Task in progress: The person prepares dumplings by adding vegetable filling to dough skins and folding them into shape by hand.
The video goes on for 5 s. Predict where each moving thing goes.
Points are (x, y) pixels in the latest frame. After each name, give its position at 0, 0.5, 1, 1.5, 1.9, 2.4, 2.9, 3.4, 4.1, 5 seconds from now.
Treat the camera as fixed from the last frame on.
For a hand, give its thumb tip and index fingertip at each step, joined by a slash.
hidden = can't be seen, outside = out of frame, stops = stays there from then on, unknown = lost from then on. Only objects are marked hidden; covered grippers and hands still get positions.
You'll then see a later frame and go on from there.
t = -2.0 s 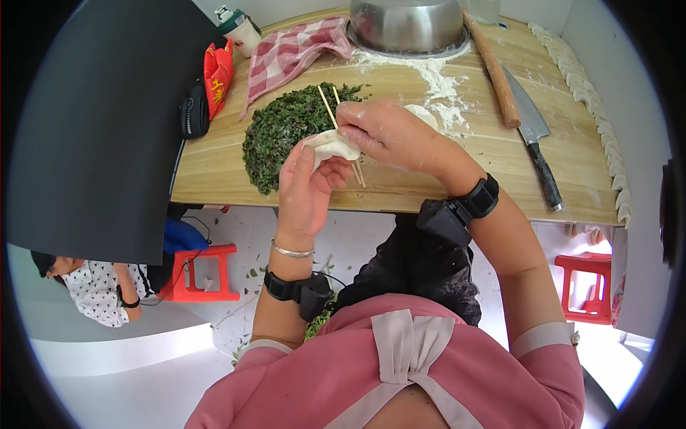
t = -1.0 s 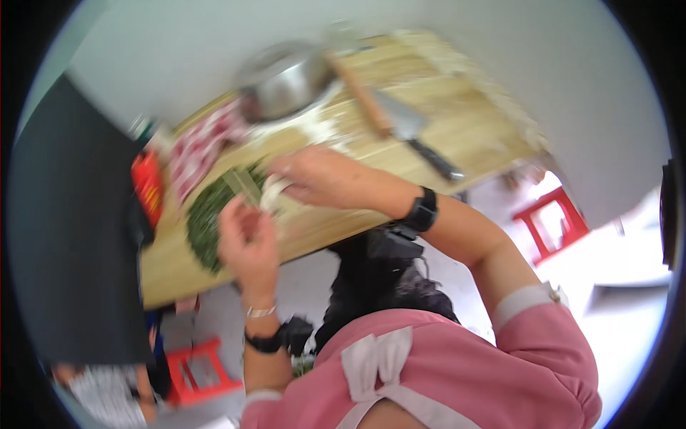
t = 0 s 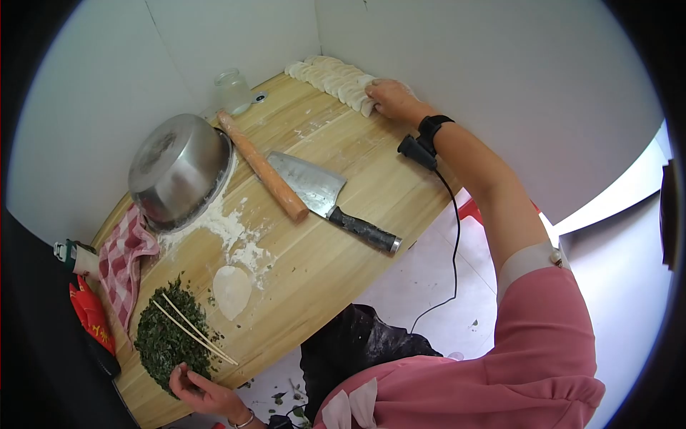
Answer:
round dough skin: (232, 291) (232, 291) (232, 291) (236, 289) (215, 289) (191, 328) (183, 326) (190, 323) (191, 322) (155, 381)
left hand: (187, 376)/(175, 368) (187, 378)/(175, 370) (189, 369)/(177, 366) (191, 371)/(180, 368) (191, 371)/(183, 369) (179, 338)/(185, 316) (174, 339)/(176, 328) (177, 336)/(178, 319) (178, 336)/(178, 319) (146, 396)/(140, 375)
right hand: (377, 103)/(374, 98) (409, 67)/(412, 60) (254, 264)/(253, 257) (227, 282)/(220, 272) (209, 285)/(202, 277) (180, 318)/(176, 306) (205, 324)/(191, 309) (207, 322)/(191, 310) (212, 332)/(201, 318) (214, 356)/(206, 356)

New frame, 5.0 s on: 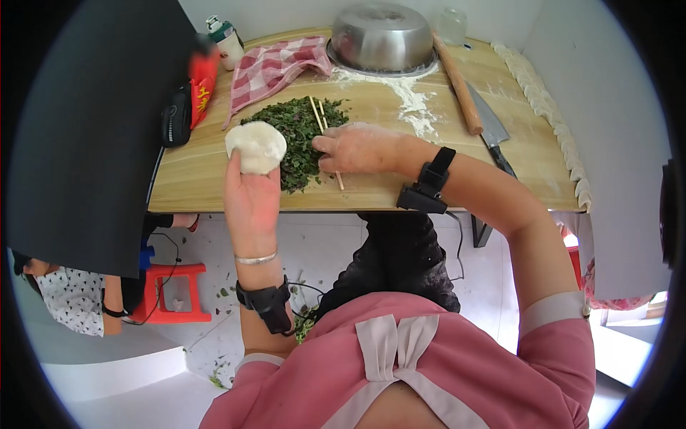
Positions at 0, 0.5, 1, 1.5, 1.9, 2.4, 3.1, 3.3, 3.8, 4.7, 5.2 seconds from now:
round dough skin: (256, 147) (266, 168) (283, 170) (305, 174) (314, 143) (309, 137) (303, 131) (306, 128) (344, 109) (331, 103) (305, 139)
pair of wooden chopsticks: (327, 143) (352, 104) (361, 105) (368, 94) (369, 89) (358, 99) (339, 126) stops
left hand: (234, 151)/(245, 132) (244, 171)/(255, 146) (278, 178)/(277, 153) (287, 173)/(297, 157) (282, 137)/(307, 124) (280, 131)/(301, 116) (276, 127)/(293, 113) (275, 123)/(294, 108) (314, 101)/(336, 90) (302, 99)/(324, 86) (273, 134)/(298, 113)
right hand: (339, 168)/(330, 163) (356, 109)/(351, 106) (379, 78)/(368, 84) (383, 75)/(371, 84) (390, 70)/(377, 76) (386, 71)/(372, 81) (351, 134)/(343, 125) (352, 136)/(342, 127) (475, 25)/(466, 12) (431, 16)/(419, 5) (360, 158)/(343, 128)

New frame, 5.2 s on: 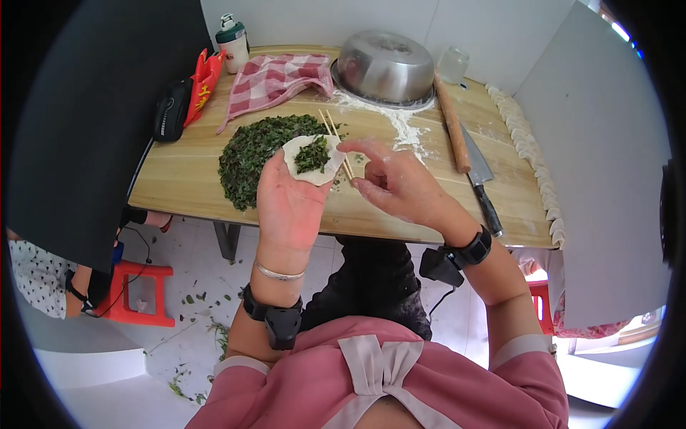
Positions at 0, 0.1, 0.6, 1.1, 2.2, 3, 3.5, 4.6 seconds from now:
round dough skin: (313, 159) (310, 160) (309, 160) (309, 161) (325, 167) (333, 171) (333, 173) (331, 189)
left hand: (281, 148)/(308, 132) (277, 150)/(305, 133) (277, 150)/(304, 134) (277, 152)/(303, 136) (287, 148)/(325, 142) (293, 154)/(333, 149) (294, 154)/(332, 151) (328, 193)/(330, 170)
right hand: (362, 185)/(350, 154) (359, 189)/(345, 156) (363, 188)/(345, 151) (364, 191)/(344, 161) (357, 194)/(343, 188) (361, 191)/(359, 183) (357, 185)/(361, 169) (356, 212)/(369, 205)

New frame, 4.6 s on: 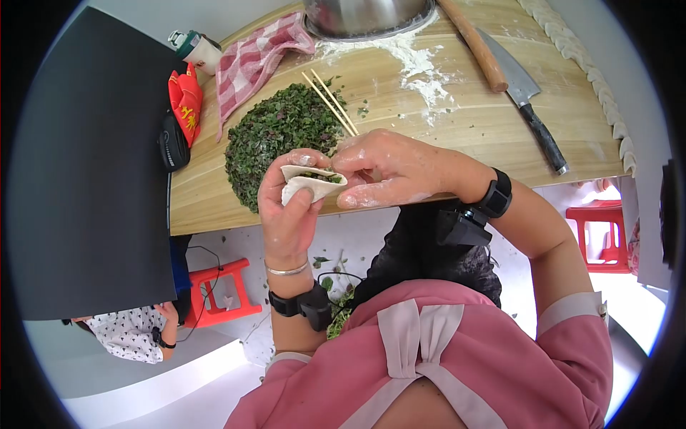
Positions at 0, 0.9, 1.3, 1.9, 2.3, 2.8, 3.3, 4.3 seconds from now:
round dough skin: (311, 183) (321, 95) (372, 75) (368, 106) (369, 109) (366, 108) (371, 106) (377, 98)
left hand: (307, 192)/(304, 159) (321, 101)/(328, 87) (371, 98)/(371, 77) (371, 121)/(376, 94) (380, 125)/(381, 95) (376, 118)/(380, 94) (380, 118)/(378, 92) (372, 101)/(369, 84)
right hand: (346, 204)/(372, 180) (354, 102)/(371, 104) (403, 86)/(418, 92) (393, 140)/(419, 122) (397, 131)/(418, 123) (394, 132)/(416, 120) (398, 118)/(412, 118) (396, 100)/(406, 85)

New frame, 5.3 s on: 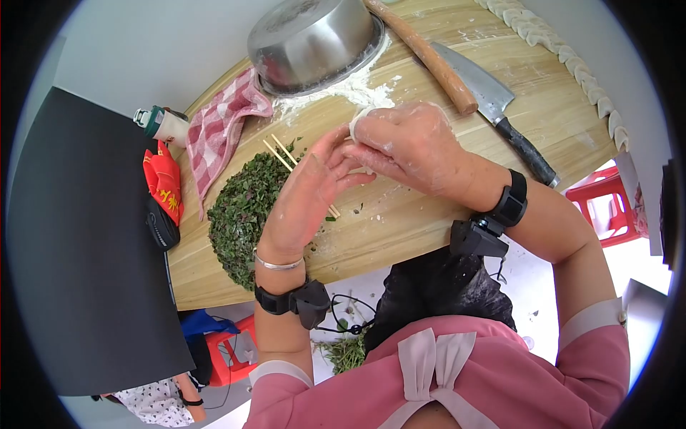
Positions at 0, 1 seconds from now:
round dough skin: (360, 124) (340, 147)
left hand: (313, 150)/(349, 125) (350, 162)/(348, 125)
right hand: (354, 152)/(372, 143) (368, 153)/(350, 140)

